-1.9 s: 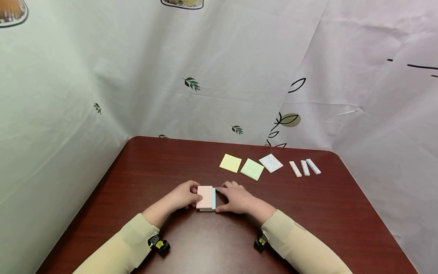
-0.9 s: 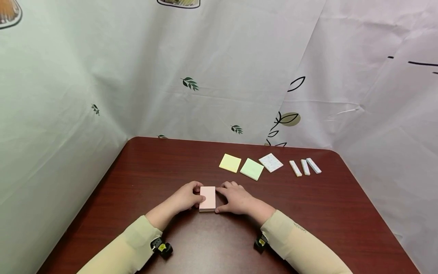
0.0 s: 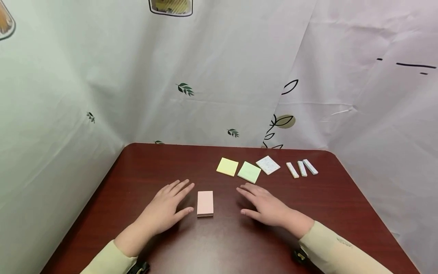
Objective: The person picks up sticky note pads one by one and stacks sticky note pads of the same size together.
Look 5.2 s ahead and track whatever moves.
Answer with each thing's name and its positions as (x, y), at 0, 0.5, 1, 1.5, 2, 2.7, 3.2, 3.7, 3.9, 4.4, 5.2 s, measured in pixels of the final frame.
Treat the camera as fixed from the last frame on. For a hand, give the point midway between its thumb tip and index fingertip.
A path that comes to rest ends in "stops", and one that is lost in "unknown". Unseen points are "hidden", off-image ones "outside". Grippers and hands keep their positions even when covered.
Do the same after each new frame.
yellow sticky note pad: (227, 167) (227, 167) (227, 167) (227, 167) (227, 167) (227, 166) (227, 166) (228, 171) (230, 178) (234, 196) (234, 203)
left hand: (189, 198) (183, 203) (180, 207) unknown
right hand: (236, 202) (256, 204) (259, 203) (250, 192) (233, 169) (231, 168) (230, 167) (233, 167) (235, 173) (239, 191) (239, 197)

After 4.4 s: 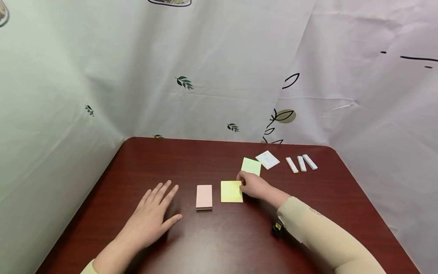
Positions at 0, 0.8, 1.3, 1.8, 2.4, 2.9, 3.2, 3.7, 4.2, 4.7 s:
right hand: (238, 186) (238, 192) (234, 196) (231, 206) (236, 206) (235, 194) (233, 184) (230, 192) (225, 195) (225, 194)

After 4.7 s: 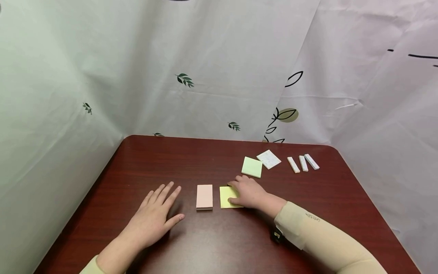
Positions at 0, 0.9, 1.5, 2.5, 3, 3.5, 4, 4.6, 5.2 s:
right hand: (226, 195) (227, 194) (253, 192) (263, 198) (262, 199) (262, 198) (262, 198) (264, 198) (260, 196)

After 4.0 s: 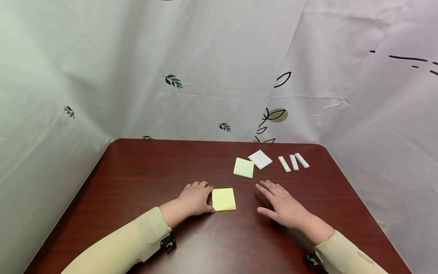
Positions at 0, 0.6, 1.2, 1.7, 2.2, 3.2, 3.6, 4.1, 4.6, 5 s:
light green sticky note pad: (244, 167) (244, 167) (244, 167) (244, 167) (244, 167) (243, 170) (243, 170) (244, 172) (249, 182) (253, 193)
right hand: (255, 199) (256, 199) (253, 197) (248, 185) (242, 171) (243, 168) (243, 169) (245, 166) (249, 176) (252, 186)

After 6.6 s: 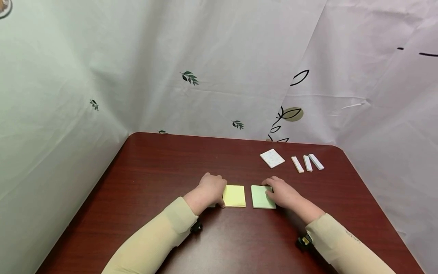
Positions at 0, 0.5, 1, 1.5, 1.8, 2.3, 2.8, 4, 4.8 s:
right hand: (263, 190) (263, 190) (260, 202) (260, 204) (260, 202) (259, 195) (260, 186) (256, 192) (262, 193)

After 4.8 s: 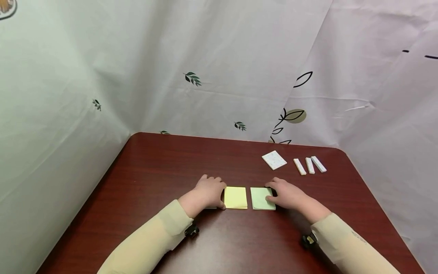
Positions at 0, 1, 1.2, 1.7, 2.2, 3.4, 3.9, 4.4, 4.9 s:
light green sticky note pad: (263, 199) (263, 198) (263, 199) (262, 194) (249, 191) (238, 195) stops
right hand: (264, 195) (268, 196) (268, 196) (267, 188) (254, 187) (238, 192) (237, 192) unknown

